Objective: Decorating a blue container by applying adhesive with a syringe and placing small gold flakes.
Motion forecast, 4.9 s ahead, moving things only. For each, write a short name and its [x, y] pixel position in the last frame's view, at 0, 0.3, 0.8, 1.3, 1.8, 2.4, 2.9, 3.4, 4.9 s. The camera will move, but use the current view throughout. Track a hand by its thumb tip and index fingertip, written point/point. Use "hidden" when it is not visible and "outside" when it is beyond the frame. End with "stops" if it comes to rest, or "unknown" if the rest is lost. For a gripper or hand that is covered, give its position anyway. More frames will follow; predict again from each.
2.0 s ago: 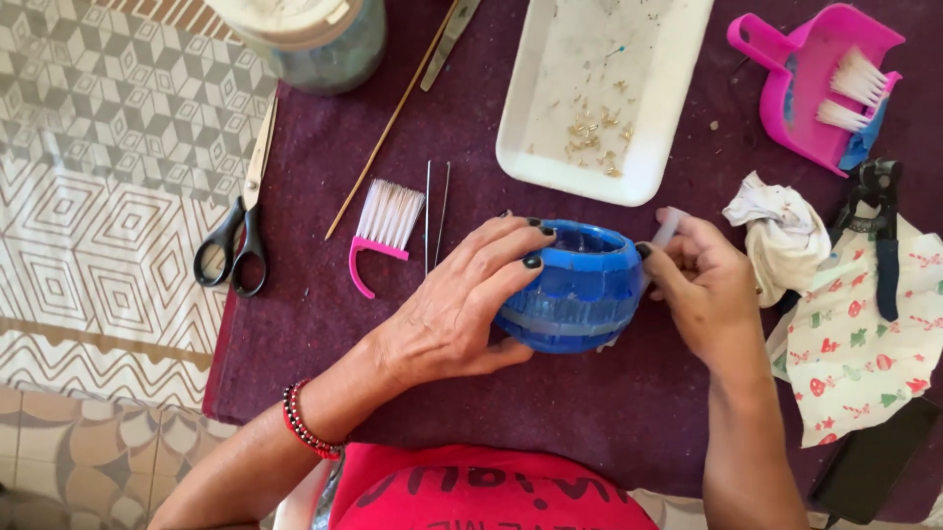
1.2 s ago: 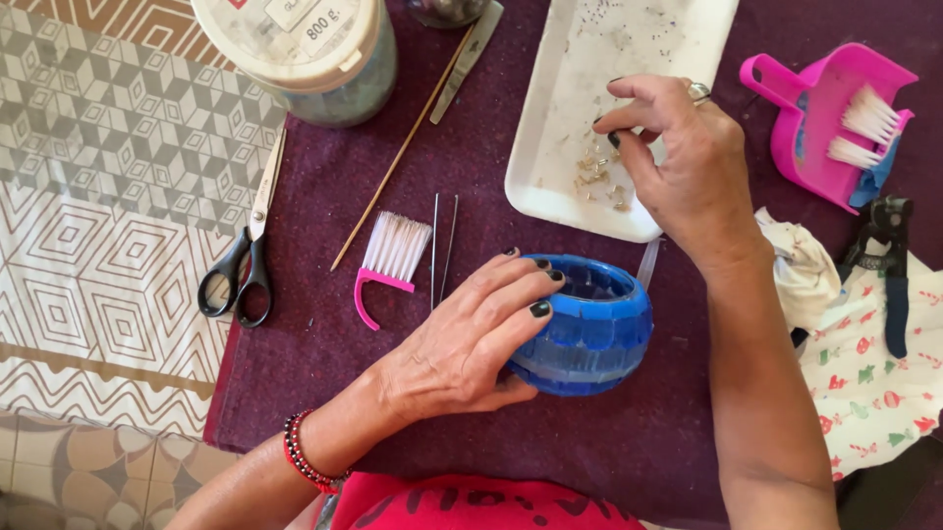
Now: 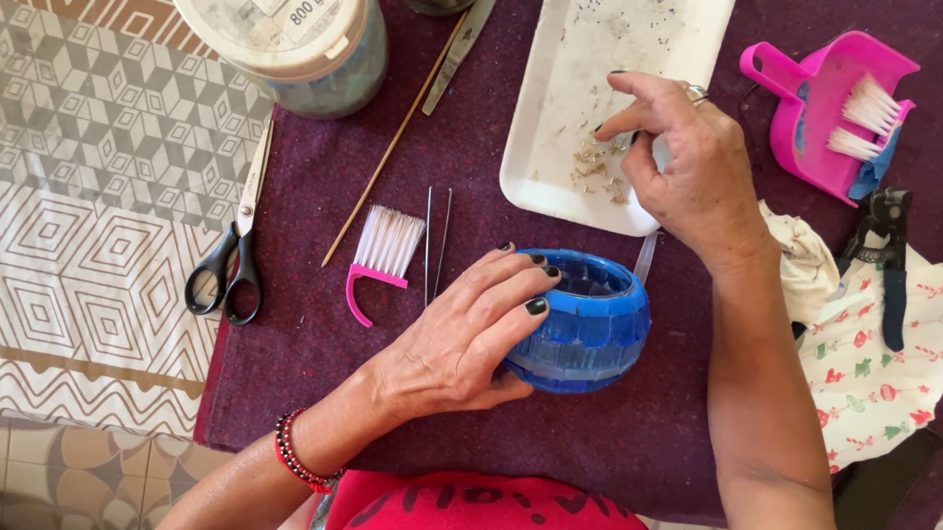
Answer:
right hand: [645, 136]/[614, 79] [654, 138]/[610, 101] [663, 143]/[614, 95] [652, 138]/[621, 94] [653, 156]/[601, 117] [668, 121]/[651, 85] [681, 133]/[653, 103] [685, 136]/[644, 95] [654, 180]/[615, 146]

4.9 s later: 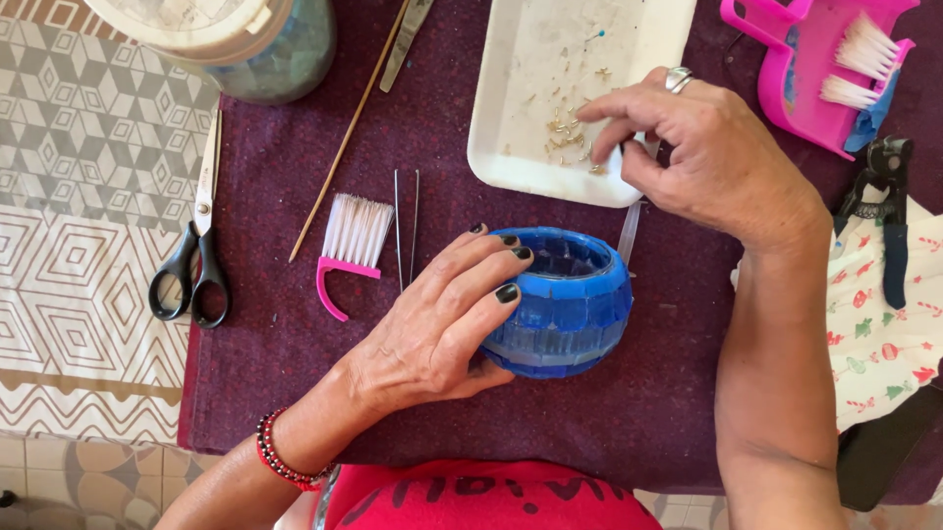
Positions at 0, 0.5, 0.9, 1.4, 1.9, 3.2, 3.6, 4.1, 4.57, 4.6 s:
small gold flake: hidden hidden hidden hidden hidden hidden hidden [616, 311] [573, 348] [573, 349]
left hand: [525, 366]/[514, 299] [526, 365]/[512, 300] [526, 365]/[513, 300] [526, 363]/[512, 301] [526, 362]/[511, 302] [525, 362]/[512, 301] [522, 358]/[504, 300] [533, 356]/[531, 272] [543, 363]/[520, 307] [544, 364]/[522, 307]
right hand: [629, 147]/[585, 114] [637, 139]/[595, 104] [651, 138]/[597, 109] [619, 167]/[580, 130] [639, 129]/[614, 96] [622, 136]/[601, 112] [625, 142]/[623, 149] [631, 301]/[687, 347] [579, 335]/[644, 393] [578, 335]/[644, 394]

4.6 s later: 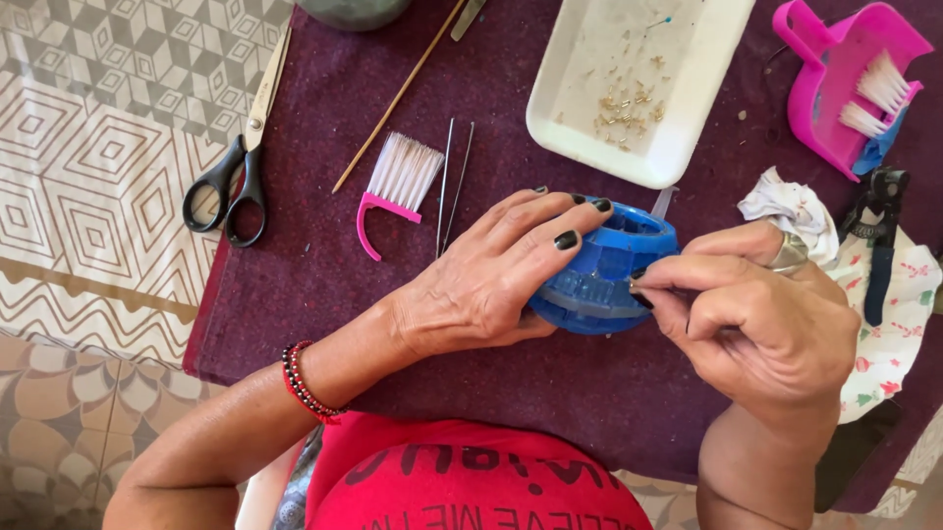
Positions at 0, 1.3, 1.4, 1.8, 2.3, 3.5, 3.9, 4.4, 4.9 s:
left hand: [582, 313]/[577, 250] [580, 305]/[576, 259] [581, 307]/[575, 260] [583, 306]/[576, 256] [578, 306]/[579, 240] [582, 305]/[579, 248] [584, 313]/[580, 256] [578, 313]/[585, 267] [573, 315]/[584, 268]
right hand: [639, 272]/[700, 327] [628, 314]/[690, 362] [626, 311]/[682, 360] [625, 305]/[671, 352] [617, 311]/[665, 350] [619, 320]/[654, 341] [670, 281]/[717, 278] [653, 303]/[685, 257] [654, 299]/[679, 264]

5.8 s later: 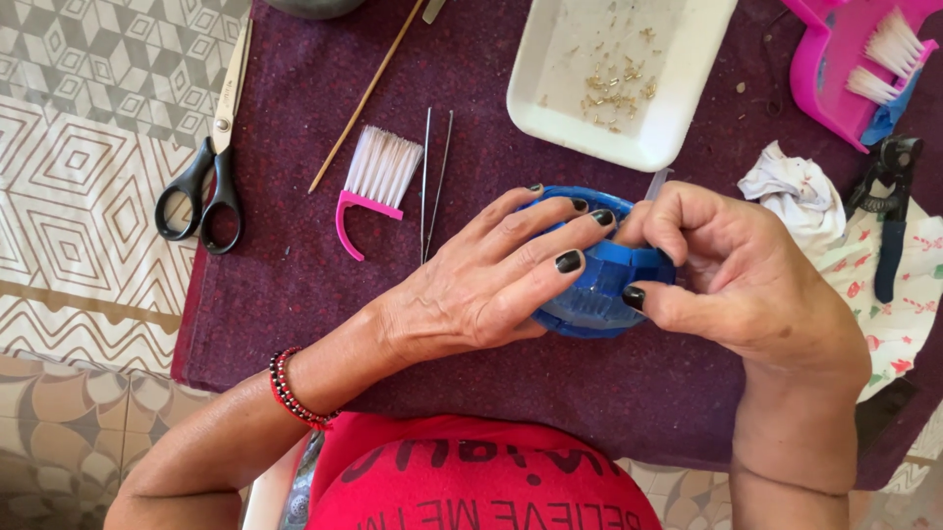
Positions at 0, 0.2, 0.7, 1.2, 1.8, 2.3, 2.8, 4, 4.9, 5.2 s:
blue mosaic container: [595, 262] [597, 261] [595, 260] [583, 261] stops
clear plastic syringe: [654, 185] [654, 185] [654, 185] [654, 185] [651, 252] [839, 295] [669, 294] [734, 301] [731, 328] [722, 351]
left hand: [572, 310]/[574, 273] [570, 307]/[573, 270] [564, 302]/[571, 253] [550, 297]/[564, 213] [549, 310]/[535, 194] [550, 313]/[548, 204] [550, 308]/[553, 213] [557, 305]/[554, 222] stops
right hand: [634, 296]/[685, 268] [629, 293]/[684, 271] [669, 266]/[683, 234] [716, 219]/[719, 193] [623, 265]/[668, 211] [836, 318]/[845, 256] [766, 334]/[855, 331] [682, 358]/[812, 323] [721, 358]/[782, 356] [725, 404]/[774, 401]

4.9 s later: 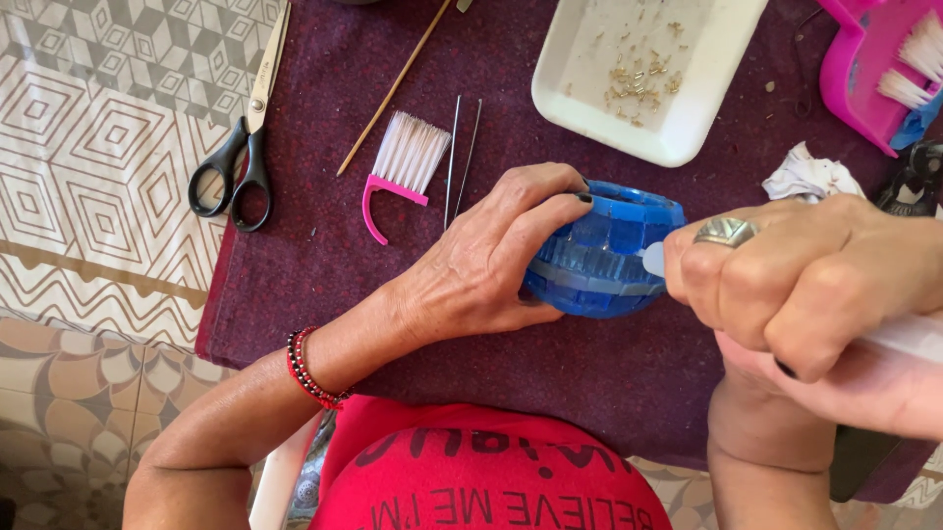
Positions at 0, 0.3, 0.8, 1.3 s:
clear plastic syringe: [781, 291] [782, 301] [817, 233] [677, 246]
right hand: [760, 332]/[818, 336] [770, 369]/[813, 375] outside [685, 228]/[730, 179]

